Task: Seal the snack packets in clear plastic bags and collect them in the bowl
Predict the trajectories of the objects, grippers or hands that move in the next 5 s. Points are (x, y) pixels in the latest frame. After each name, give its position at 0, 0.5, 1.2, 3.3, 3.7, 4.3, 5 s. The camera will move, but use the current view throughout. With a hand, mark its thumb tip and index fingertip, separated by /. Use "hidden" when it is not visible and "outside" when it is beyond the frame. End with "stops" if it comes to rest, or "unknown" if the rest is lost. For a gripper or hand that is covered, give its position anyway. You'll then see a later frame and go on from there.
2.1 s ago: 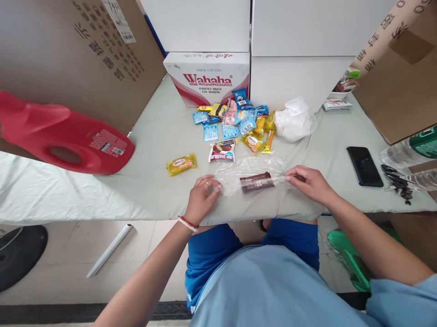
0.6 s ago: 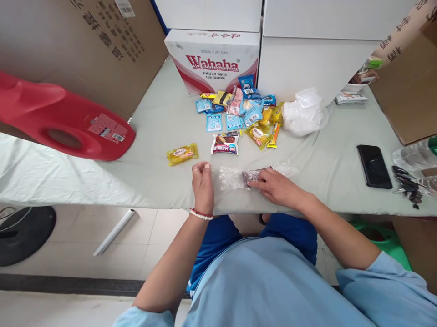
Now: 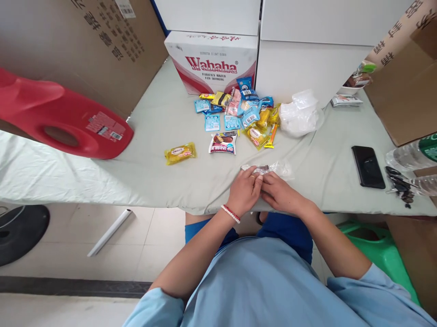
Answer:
dark brown snack packet: (258, 172) (257, 173) (246, 171) hidden hidden (354, 108) (354, 108)
clear plastic bag: (264, 171) (266, 172) (245, 171) hidden hidden (353, 107) (353, 107)
clear plastic bag: (304, 99) (304, 99) (304, 99) (304, 99) (281, 132) (242, 191) (247, 195)
left hand: (261, 177)/(263, 176) (257, 186)/(263, 173) (235, 178)/(241, 171) unknown
right hand: (261, 193)/(253, 190) (281, 168)/(284, 168) (254, 166)/(251, 170) (318, 101)/(318, 93) unknown

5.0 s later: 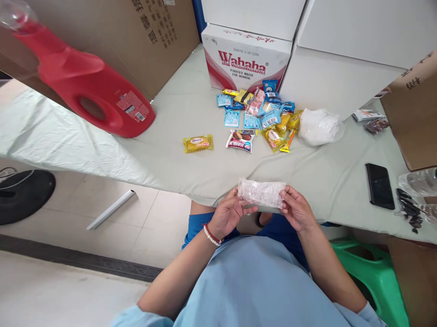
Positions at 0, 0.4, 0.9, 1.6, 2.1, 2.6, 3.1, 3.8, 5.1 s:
clear plastic bag: (262, 193) (264, 194) (270, 196) (277, 197) (277, 199) (276, 205) (271, 201) (276, 193) (270, 185)
left hand: (248, 198)/(246, 191) (258, 195)/(254, 200) (243, 187)/(239, 192) (255, 189)/(249, 192) (268, 191)/(261, 195) (269, 192)/(265, 189) (260, 190)/(256, 189) (250, 187)/(250, 187) (250, 179)/(255, 168)
right hand: (280, 192)/(283, 194) (278, 193)/(280, 185) (290, 184)/(291, 193) (291, 187)/(289, 192) (284, 190)/(280, 193) (290, 200)/(289, 207) (297, 202)/(281, 206) (301, 177)/(299, 182) (286, 201)/(275, 201)

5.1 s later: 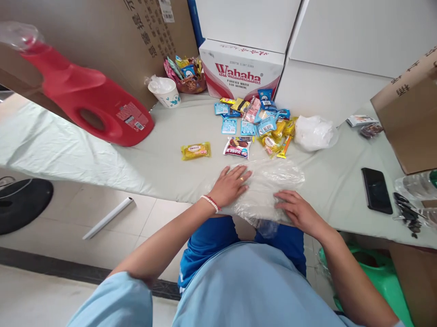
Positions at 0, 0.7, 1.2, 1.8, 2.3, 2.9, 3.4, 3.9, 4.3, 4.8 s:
clear plastic bag: (268, 191) (263, 185) (256, 185) (249, 189) (248, 186) (255, 188) (257, 192) (254, 189) (253, 187) (250, 175)
bunch of light blue snack packets: (249, 128) (242, 124) (235, 120) (221, 121) (210, 107) (263, 133) (259, 157) (246, 182) (252, 181) (252, 181)
left hand: (247, 186)/(252, 174) (238, 185)/(239, 170) (238, 186)/(238, 171) (237, 186)/(238, 172) (236, 185)/(238, 172) (237, 186)/(238, 173) (237, 186)/(237, 172) (227, 193)/(229, 182) (209, 215)/(229, 204) (220, 161)/(220, 160)
right hand: (284, 207)/(273, 207) (242, 126)/(250, 127) (239, 122)/(244, 119) (222, 124)/(229, 122) (210, 108)/(218, 102) (265, 139)/(262, 131) (253, 156)/(260, 154) (245, 191)/(243, 177) (269, 228)/(259, 213) (278, 175)/(278, 176)

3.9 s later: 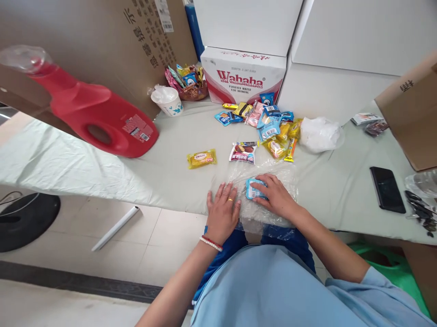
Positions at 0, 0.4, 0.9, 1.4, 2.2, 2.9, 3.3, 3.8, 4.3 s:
clear plastic bag: (263, 194) (263, 193) (259, 181) (262, 178) (258, 190) (270, 187) (269, 192) (251, 192) (278, 189)
bunch of light blue snack packets: (255, 189) (262, 188) (262, 188) (265, 186) (257, 188) (261, 187) (261, 190) (251, 192) (278, 189)
left hand: (237, 201)/(237, 189) (220, 224)/(239, 212) (227, 168)/(228, 167) (252, 192)/(261, 188) (219, 178)/(221, 174) (260, 197)/(263, 192) (260, 201)/(264, 191) (245, 193)/(243, 186) (277, 202)/(285, 196)
right hand: (255, 197)/(252, 183) (282, 234)/(270, 220) (287, 180)/(286, 180) (259, 165)/(258, 152) (260, 202)/(245, 199) (272, 201)/(262, 198) (282, 186)/(283, 187) (261, 187)/(252, 187) (280, 188)/(276, 184)

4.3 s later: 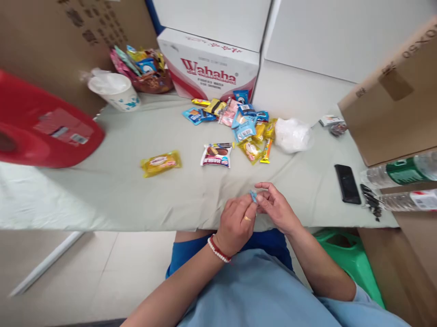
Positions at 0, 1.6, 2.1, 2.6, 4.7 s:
translucent pink bowl: (150, 80) (150, 80) (151, 79) (162, 108) (347, 135)
bunch of assorted colorful snack packets: (140, 63) (140, 63) (143, 63) (156, 93) (227, 120)
white and brown chocolate pie packet: (216, 156) (216, 156) (216, 156) (216, 156) (245, 170)
left hand: (253, 211)/(261, 204) (171, 132)/(172, 130) (178, 89)/(167, 82) (170, 122)/(172, 123) (245, 200)/(252, 187)

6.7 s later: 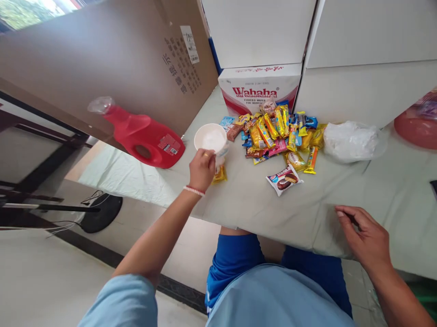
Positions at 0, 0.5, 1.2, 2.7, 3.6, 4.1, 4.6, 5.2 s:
white paper cup: (211, 143) (287, 221) (291, 212) (355, 217) outside outside hidden hidden
clear plastic bag: hidden hidden hidden (340, 254) (264, 231) (278, 228) (297, 229) (287, 243)
left hand: (213, 156)/(214, 154) (275, 241)/(287, 238) (279, 230)/(287, 230) (298, 241)/(311, 230) (250, 232)/(242, 228) (267, 237)/(258, 230) (277, 223)/(272, 218) (278, 237)/(270, 237)
right hand: (338, 214)/(332, 209) (286, 216)/(277, 209) unknown

